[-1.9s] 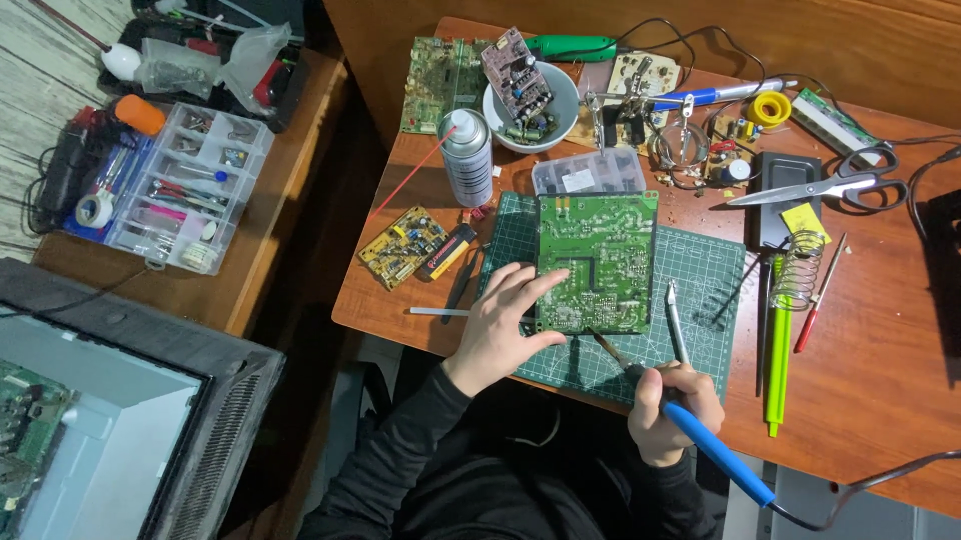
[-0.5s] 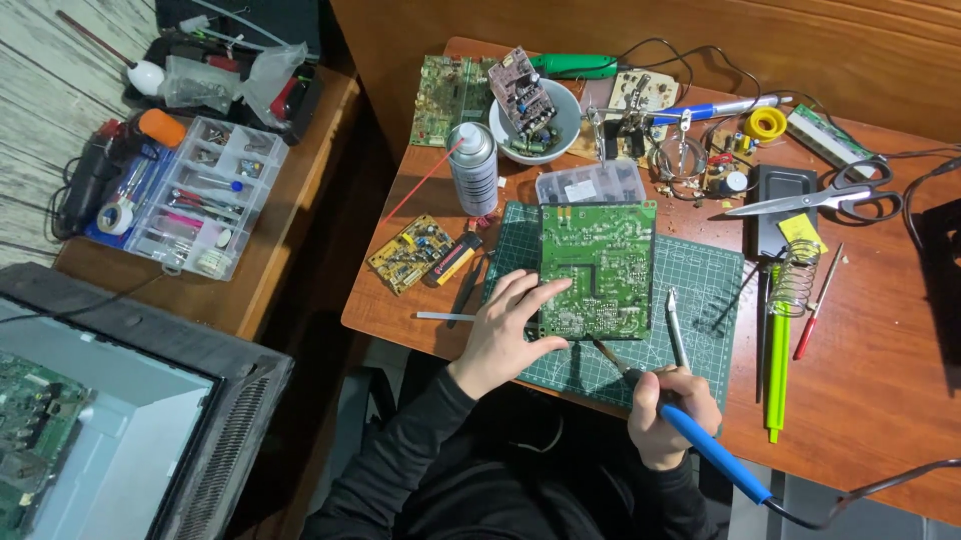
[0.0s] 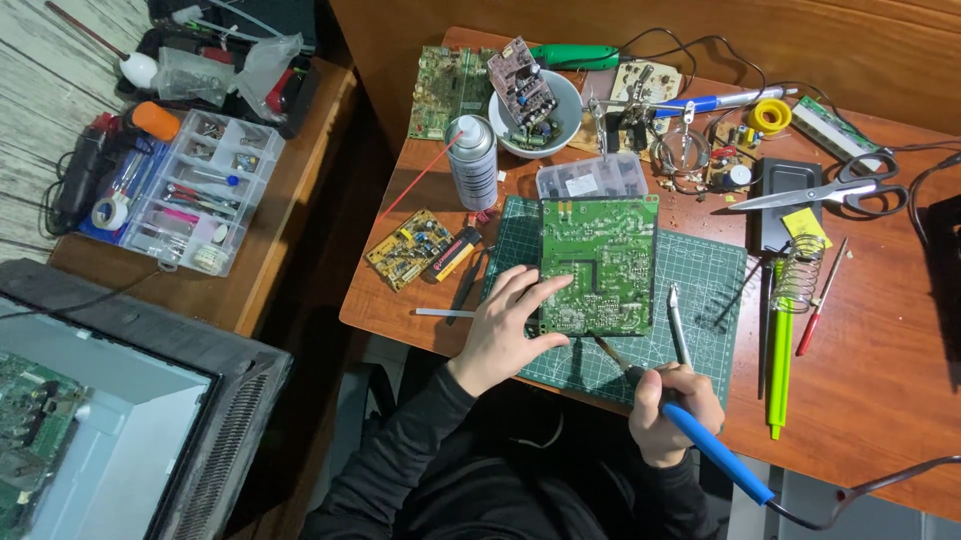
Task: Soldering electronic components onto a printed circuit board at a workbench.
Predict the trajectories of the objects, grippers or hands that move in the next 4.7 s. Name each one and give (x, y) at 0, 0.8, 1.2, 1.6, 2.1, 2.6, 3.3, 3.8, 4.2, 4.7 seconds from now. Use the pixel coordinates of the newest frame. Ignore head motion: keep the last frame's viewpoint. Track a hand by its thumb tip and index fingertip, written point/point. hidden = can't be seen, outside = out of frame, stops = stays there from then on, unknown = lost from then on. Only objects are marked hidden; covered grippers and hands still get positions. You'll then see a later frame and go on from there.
blue-handled soldering iron: (682, 420) (684, 422) (681, 420) (682, 421) (681, 421) (683, 421) (692, 424) (734, 418) (741, 422) (732, 438)
right hand: (654, 371)/(658, 386) (655, 375)/(658, 386) (654, 372)/(656, 385) (653, 374)/(656, 385) (653, 372)/(656, 386) (656, 375)/(657, 386) (669, 382)/(670, 391) (704, 373)/(709, 382) (722, 372)/(723, 386) (707, 388)/(709, 405)

